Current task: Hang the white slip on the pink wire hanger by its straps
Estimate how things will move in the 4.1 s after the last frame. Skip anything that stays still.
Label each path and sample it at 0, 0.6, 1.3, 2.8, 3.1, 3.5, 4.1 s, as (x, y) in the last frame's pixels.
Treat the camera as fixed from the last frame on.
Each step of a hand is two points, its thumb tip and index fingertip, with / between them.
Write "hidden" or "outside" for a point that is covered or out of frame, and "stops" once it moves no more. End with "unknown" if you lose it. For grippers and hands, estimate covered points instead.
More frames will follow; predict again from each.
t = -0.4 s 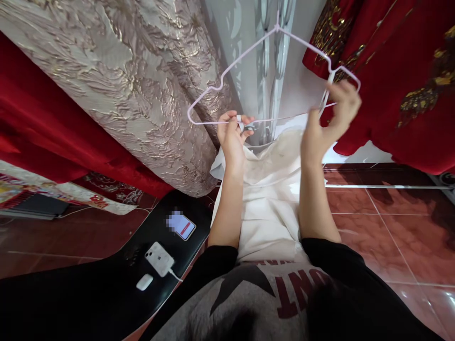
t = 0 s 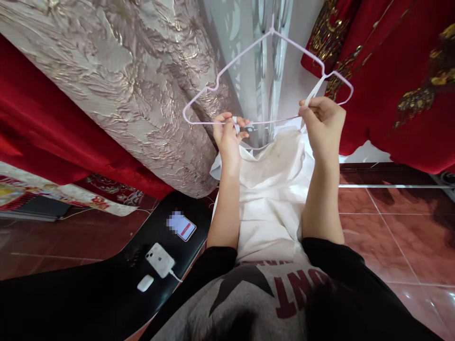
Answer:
pink wire hanger: (270, 81) (272, 83) (284, 82) (281, 77) (278, 80) (278, 83) (271, 82)
left hand: (231, 120)/(229, 116) (238, 120)/(235, 118) (240, 96)/(234, 84) (235, 97)/(226, 94) (213, 90)/(203, 88) (208, 98)/(191, 90) (240, 110)/(247, 125)
right hand: (305, 105)/(304, 101) (285, 114)/(283, 109) (280, 113)/(283, 113) (310, 85)/(301, 75) (260, 123)/(258, 125) (261, 128)/(256, 124) (316, 109)/(324, 92)

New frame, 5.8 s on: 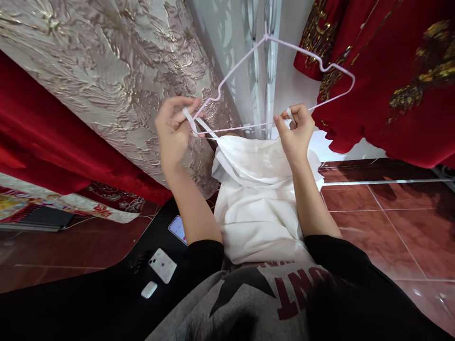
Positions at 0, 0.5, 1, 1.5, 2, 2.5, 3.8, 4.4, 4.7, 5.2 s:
pink wire hanger: (272, 85) (271, 85) (264, 87) (270, 84) (270, 85) (272, 84) (272, 86) (263, 86) stops
white slip with straps: (262, 197) (261, 197) (259, 198) (263, 200) (270, 194) (272, 193) (266, 194) (266, 199) (269, 196) (271, 197)
left hand: (199, 118)/(195, 103) (198, 114)/(185, 96) (213, 115)/(195, 88) (235, 109)/(242, 109) (259, 126)/(263, 130) (261, 126)/(266, 131) (201, 102)/(205, 99) (226, 130)/(226, 125) (232, 123)/(239, 130) (229, 123)/(237, 128)
right hand: (276, 116)/(284, 118) (278, 116)/(287, 119) (270, 120)/(279, 122) (270, 120)/(280, 120) (360, 89)/(369, 66) (321, 67)/(321, 75) (262, 126)/(262, 128) (258, 132)/(254, 126) (311, 114)/(324, 94) (319, 92)/(315, 91)

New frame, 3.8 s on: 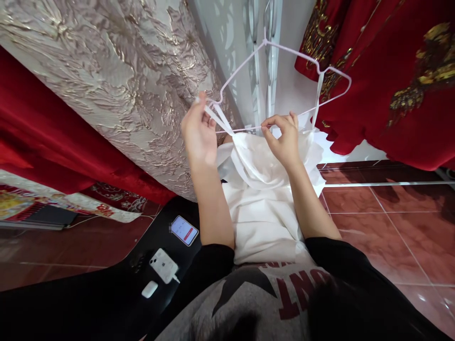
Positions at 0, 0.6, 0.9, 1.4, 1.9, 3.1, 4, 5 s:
pink wire hanger: (272, 87) (263, 87) (264, 87) (262, 86) (269, 86) (276, 85) (260, 86) (275, 83)
left hand: (202, 104)/(206, 100) (226, 130)/(227, 126) (232, 124)/(240, 131) (229, 124)/(237, 129) (236, 125)/(243, 130) (217, 94)/(207, 110) (202, 89)/(200, 98) (215, 112)/(217, 107)
right hand: (262, 127)/(262, 129) (258, 133)/(254, 127) (311, 115)/(324, 95) (319, 93)/(315, 92) (271, 123)/(272, 120) (301, 110)/(293, 104) (312, 76)/(321, 94) (261, 126)/(257, 127)

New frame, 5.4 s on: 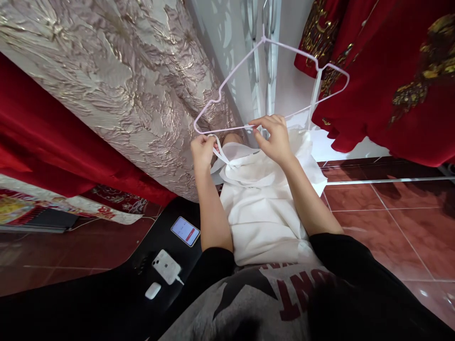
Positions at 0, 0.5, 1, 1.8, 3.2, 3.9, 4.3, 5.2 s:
pink wire hanger: (270, 85) (271, 83) (259, 86) (263, 88) (274, 82) (274, 84) (269, 86) (269, 86)
left hand: (214, 137)/(214, 141) (228, 128)/(233, 140) (225, 123)/(233, 132) (229, 124)/(235, 128) (262, 127)/(270, 122) (261, 127)/(270, 127) (260, 137)/(270, 130) (158, 118)/(156, 105)
right hand: (255, 130)/(249, 127) (254, 132)/(249, 128) (311, 109)/(322, 90) (303, 114)/(294, 105) (302, 108)/(293, 104) unknown

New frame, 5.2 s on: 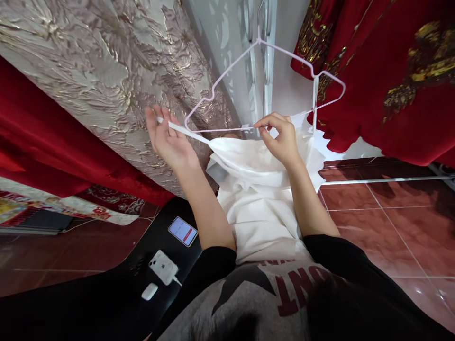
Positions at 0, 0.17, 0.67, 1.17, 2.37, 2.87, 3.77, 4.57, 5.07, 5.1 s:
left hand: (156, 118)/(153, 105) (188, 126)/(191, 117) (225, 126)/(228, 120) (225, 125)/(228, 119) (221, 98)/(215, 90) (261, 130)/(270, 126) (262, 130)/(269, 131) (242, 128)/(246, 121) (226, 102)/(219, 97) (224, 100)/(220, 97)
right hand: (261, 129)/(255, 130) (258, 130)/(253, 132) (289, 114)/(299, 93) unknown

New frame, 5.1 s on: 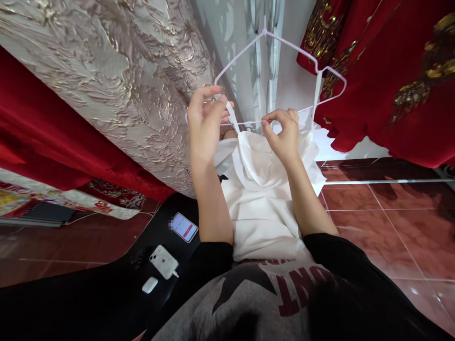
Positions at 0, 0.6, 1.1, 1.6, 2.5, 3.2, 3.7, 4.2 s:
pink wire hanger: (267, 81) (259, 79) (261, 80) (259, 81) (265, 81) (274, 80) (269, 82) (279, 79)
left hand: (228, 94)/(223, 90) (212, 118)/(220, 112) (228, 120)/(232, 120) (230, 120)/(234, 121) (235, 122)/(238, 124) (187, 115)/(181, 110) (214, 95)/(210, 81) (261, 124)/(270, 124)
right hand: (262, 120)/(263, 125) (261, 123)/(257, 120) (308, 109)/(303, 102) (318, 96)/(313, 93) (328, 107)/(325, 105) (285, 115)/(299, 106) (287, 111)/(288, 111) (332, 85)/(321, 84)

